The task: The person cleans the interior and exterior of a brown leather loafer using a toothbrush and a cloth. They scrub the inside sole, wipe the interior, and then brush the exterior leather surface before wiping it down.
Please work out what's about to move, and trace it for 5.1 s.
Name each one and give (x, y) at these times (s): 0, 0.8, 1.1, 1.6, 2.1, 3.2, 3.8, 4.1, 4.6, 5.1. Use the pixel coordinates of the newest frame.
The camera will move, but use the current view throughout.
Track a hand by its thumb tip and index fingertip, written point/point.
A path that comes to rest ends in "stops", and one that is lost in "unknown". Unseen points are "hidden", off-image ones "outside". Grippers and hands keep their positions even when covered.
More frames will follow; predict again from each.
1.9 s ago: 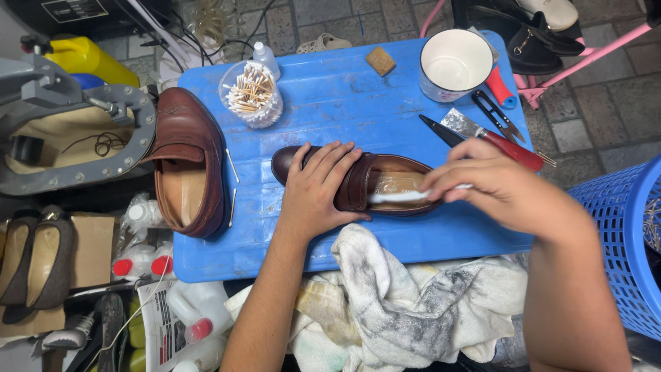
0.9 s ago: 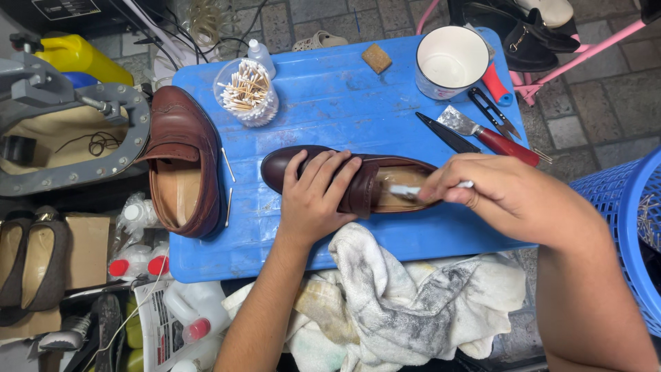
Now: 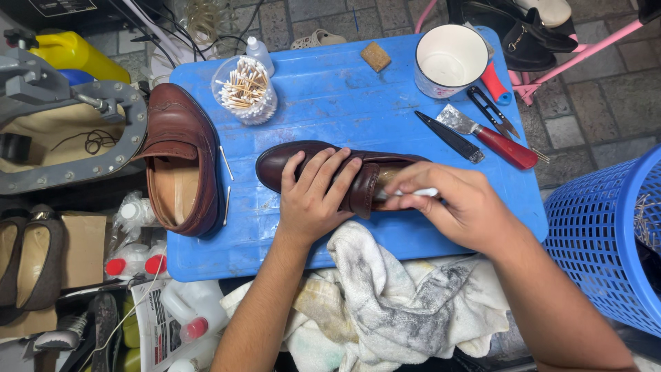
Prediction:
dark brown leather loafer: (349, 179) (351, 175) (353, 175) (341, 174) (338, 178) stops
white toothbrush: (408, 193) (435, 161) (451, 180) (472, 143) (403, 147) stops
stained white cloth: (380, 302) (380, 302) (380, 302) (380, 302) (384, 311) (421, 280) (401, 293) stops
left hand: (367, 201)/(356, 159) (368, 210)/(348, 151) (367, 209)/(350, 152) (357, 213)/(336, 144) (335, 269)/(346, 237) (406, 239)/(394, 204) (349, 217)/(335, 138) (350, 218)/(336, 140) (354, 212)/(336, 141) (349, 217)/(336, 141)
right hand: (405, 198)/(403, 191) (445, 151)/(454, 129) (452, 172)/(463, 158) (501, 158)/(496, 154) (437, 249)/(435, 231) (455, 237)/(478, 211) (386, 203)/(372, 169) (373, 183)/(356, 168) (360, 194)/(353, 192) (380, 210)/(372, 173)

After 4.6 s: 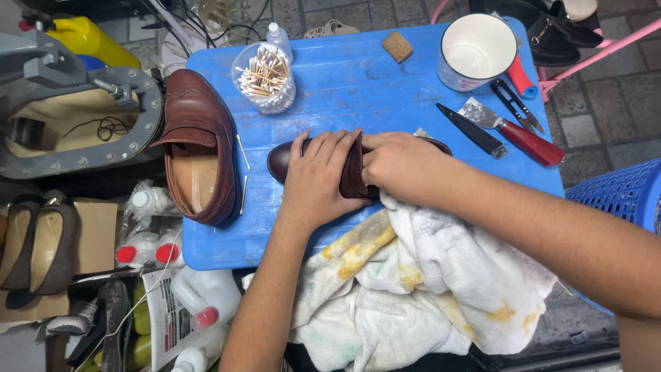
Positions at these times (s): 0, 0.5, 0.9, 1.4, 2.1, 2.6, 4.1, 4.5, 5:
dark brown leather loafer: (356, 165) (355, 166) (356, 167) (356, 166) (357, 170) (357, 166) (358, 172) (376, 186) (385, 197)
stained white cloth: (423, 279) (421, 282) (418, 286) (421, 283) (428, 282) (424, 290) (423, 292) (403, 305) (403, 305)
left hand: (371, 204)/(357, 131) (366, 209)/(357, 131) (364, 208)/(355, 132) (364, 206)/(357, 131) (366, 203)/(358, 135) (365, 206)/(356, 132) (368, 200)/(359, 146) (366, 216)/(345, 147) (364, 229)/(347, 151)
right hand: (378, 186)/(371, 184) (399, 202)/(392, 165) (401, 210)/(414, 178) (410, 210)/(394, 189) (386, 213)/(377, 202) (404, 207)/(414, 189) (475, 241)/(473, 231) (445, 243)/(444, 194) (421, 262)/(444, 163)

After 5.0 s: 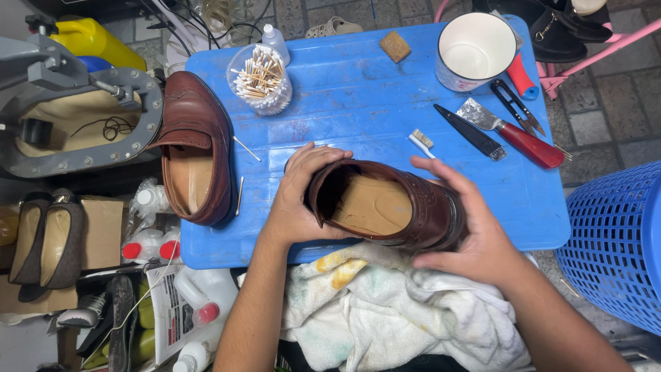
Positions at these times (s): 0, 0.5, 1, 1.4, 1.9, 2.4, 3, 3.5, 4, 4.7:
dark brown leather loafer: (377, 200) (411, 174) (404, 174) (427, 191) (435, 215) (439, 211) (444, 209) (435, 202) (399, 248) (414, 241)
left hand: (358, 232)/(338, 154) (341, 205)/(300, 142) (373, 222)/(287, 157) (327, 211)/(306, 158) (343, 216)/(337, 180) (332, 231)/(334, 168) (335, 232)/(344, 168) (331, 207)/(333, 166) (355, 230)/(372, 214) (305, 215)/(330, 204)
right hand: (414, 267)/(437, 165) (477, 214)/(479, 165) (496, 197)/(476, 159) (545, 188)/(497, 150) (544, 183)/(501, 174) (536, 191)/(497, 174) (529, 184)/(499, 174) (548, 180)/(500, 167) (502, 162)/(444, 177) (560, 207)/(480, 193)

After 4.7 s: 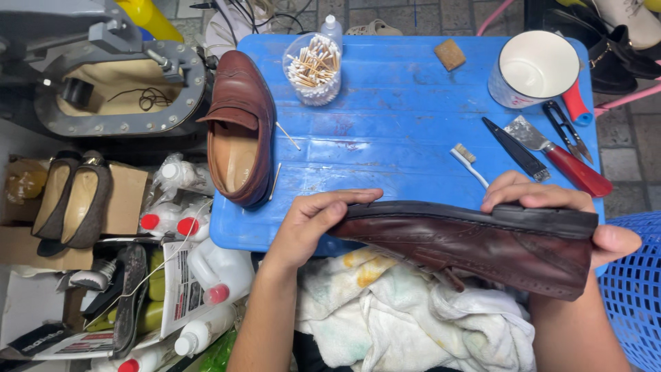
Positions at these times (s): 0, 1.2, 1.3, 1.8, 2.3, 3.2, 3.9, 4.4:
dark brown leather loafer: (470, 243) (456, 185) (461, 172) (234, 178) (162, 139) (160, 68) (68, 108) (68, 108)
reddish-brown leather loafer: (241, 127) (241, 127) (241, 127) (241, 127) (241, 127) (241, 127) (281, 166) (364, 223)
left hand: (345, 204)/(370, 197) (375, 200)/(320, 160) (428, 257)/(409, 193) (268, 266)/(282, 233) (154, 185)/(158, 170) (133, 93)/(138, 101) (256, 184)/(253, 156) (323, 233)/(340, 202)
right hand: (611, 232)/(525, 207) (583, 204)/(527, 168) (569, 235)/(536, 177) (401, 285)/(389, 247) (457, 299)/(442, 279) (501, 340)/(481, 323) (427, 295)/(416, 288) (436, 208)/(441, 165)

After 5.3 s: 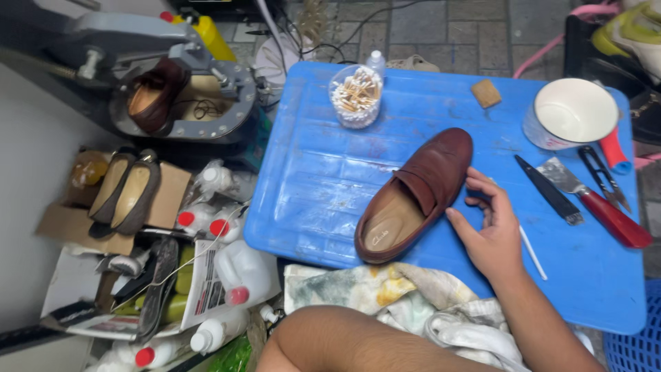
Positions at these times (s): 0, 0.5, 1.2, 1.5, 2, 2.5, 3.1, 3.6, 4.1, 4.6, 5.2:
reddish-brown leather loafer: (415, 196) (423, 198) (417, 182) (424, 177) (440, 176) (432, 170) (425, 175) (437, 173) (436, 177) (411, 181) (419, 197)
left hand: outside (463, 333)/(460, 315) (363, 213)/(335, 163) (353, 186)/(343, 156) (388, 227)/(347, 157) (371, 206)/(336, 156) (329, 191)/(330, 162) (358, 202)/(339, 165) (319, 185)/(335, 169) (323, 189)/(316, 161) (313, 185)/(347, 189)
right hand: (449, 211)/(469, 180) (468, 218)/(487, 194) (508, 178)/(510, 139) (509, 187)/(519, 149) (538, 180)/(517, 153) (515, 180)/(520, 144) (521, 188)/(529, 151) (521, 183)/(529, 143) (520, 182)/(528, 167) (512, 193)/(530, 143) (514, 182)/(517, 171)

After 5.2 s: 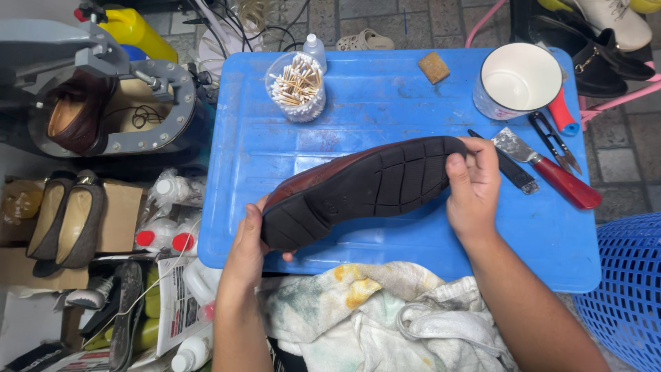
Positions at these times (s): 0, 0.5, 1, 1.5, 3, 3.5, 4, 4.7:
reddish-brown leather loafer: (365, 190) (362, 184) (359, 177) (347, 183) (365, 177) (366, 174) (358, 180) (356, 179)
white toothbrush: hidden hidden hidden (473, 188) (433, 178) (421, 179) (446, 158) (449, 142)
left hand: (246, 203)/(292, 195) (242, 198)/(292, 193) (303, 233)/(273, 201) (300, 243)/(273, 211) (355, 194)/(364, 180) (339, 185)/(341, 165) (320, 181)/(345, 155) (313, 181)/(344, 151)
right hand: (452, 159)/(454, 145) (458, 152)/(451, 154) (437, 157)/(444, 117) (490, 213)/(505, 201) (451, 188)/(447, 170) (439, 194)/(435, 175) (454, 178)/(454, 169) (453, 168)/(452, 153)

